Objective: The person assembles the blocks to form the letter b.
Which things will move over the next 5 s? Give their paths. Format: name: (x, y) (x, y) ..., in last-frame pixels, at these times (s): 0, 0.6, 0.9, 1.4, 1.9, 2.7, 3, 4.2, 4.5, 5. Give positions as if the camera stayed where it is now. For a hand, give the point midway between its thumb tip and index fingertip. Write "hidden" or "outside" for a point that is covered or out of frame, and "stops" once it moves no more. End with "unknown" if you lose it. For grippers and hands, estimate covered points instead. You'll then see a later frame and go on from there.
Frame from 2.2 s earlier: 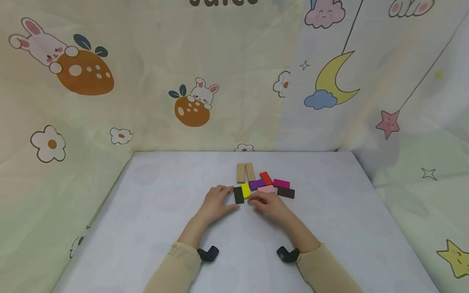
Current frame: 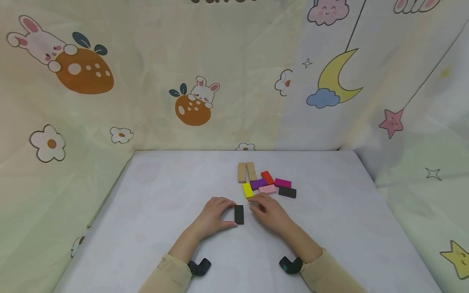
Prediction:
yellow block: (248, 190) (248, 190) (248, 190) (247, 191) (246, 191) (240, 194) stops
right hand: (250, 207) (252, 203) (252, 196) (250, 192) (249, 191) (243, 194) stops

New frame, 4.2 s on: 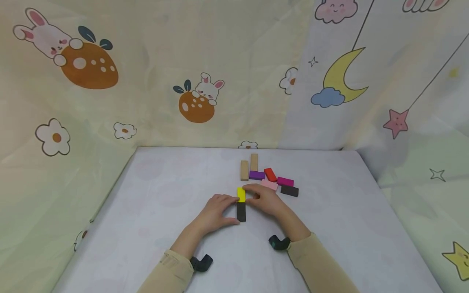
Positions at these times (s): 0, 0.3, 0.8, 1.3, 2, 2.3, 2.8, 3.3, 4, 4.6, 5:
purple block: (256, 175) (256, 175) (256, 175) (256, 175) (256, 175) (256, 175) (262, 171) (266, 166) (263, 164) stops
red block: (270, 174) (270, 174) (270, 174) (270, 174) (270, 174) (270, 174) (273, 171) (276, 169) stops
right hand: (245, 195) (245, 196) (245, 195) (245, 196) (249, 187) (251, 182) (253, 178) (248, 170) stops

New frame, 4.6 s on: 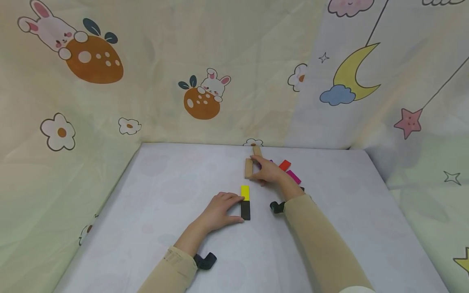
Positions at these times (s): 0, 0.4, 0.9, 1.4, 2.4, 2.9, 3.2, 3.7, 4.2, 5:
purple block: (268, 163) (268, 163) (268, 163) (268, 163) (268, 163) (268, 163) (271, 162) (275, 155) stops
right hand: (251, 167) (251, 169) (247, 175) (247, 176) (247, 174) (249, 172) (260, 170) (258, 168) (258, 166) (258, 158)

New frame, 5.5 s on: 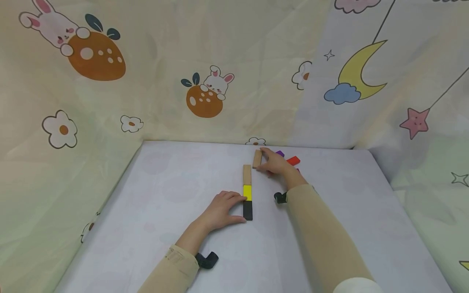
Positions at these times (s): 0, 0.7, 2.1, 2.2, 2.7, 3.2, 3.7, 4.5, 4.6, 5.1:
plain wooden block: (257, 159) (256, 157) (247, 156) stops
right hand: (260, 158) (259, 158) (250, 155) (249, 155) (249, 155) (249, 156) (249, 156) (250, 157) (252, 159) (290, 175)

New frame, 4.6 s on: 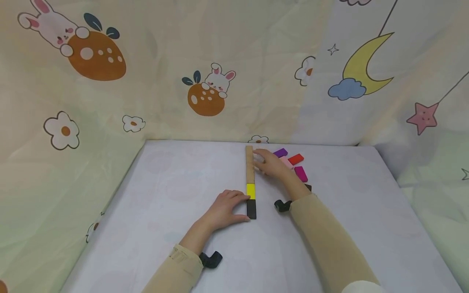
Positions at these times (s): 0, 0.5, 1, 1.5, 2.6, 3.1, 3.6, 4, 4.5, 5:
black block: (309, 187) (309, 187) (309, 187) (304, 188) (302, 189) (294, 187) (280, 175) (273, 170) (265, 167) (264, 167)
right hand: (255, 157) (294, 173) (314, 187) (311, 189) (307, 191) (299, 188) (285, 178) (277, 172) (269, 169) (267, 169)

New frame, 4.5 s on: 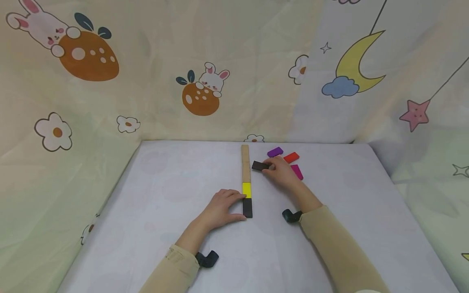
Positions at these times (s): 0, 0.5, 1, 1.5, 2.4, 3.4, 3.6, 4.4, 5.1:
right hand: (265, 167) (263, 168) (263, 168) (263, 168) (264, 168) (297, 169) (302, 169) (300, 173) (301, 174)

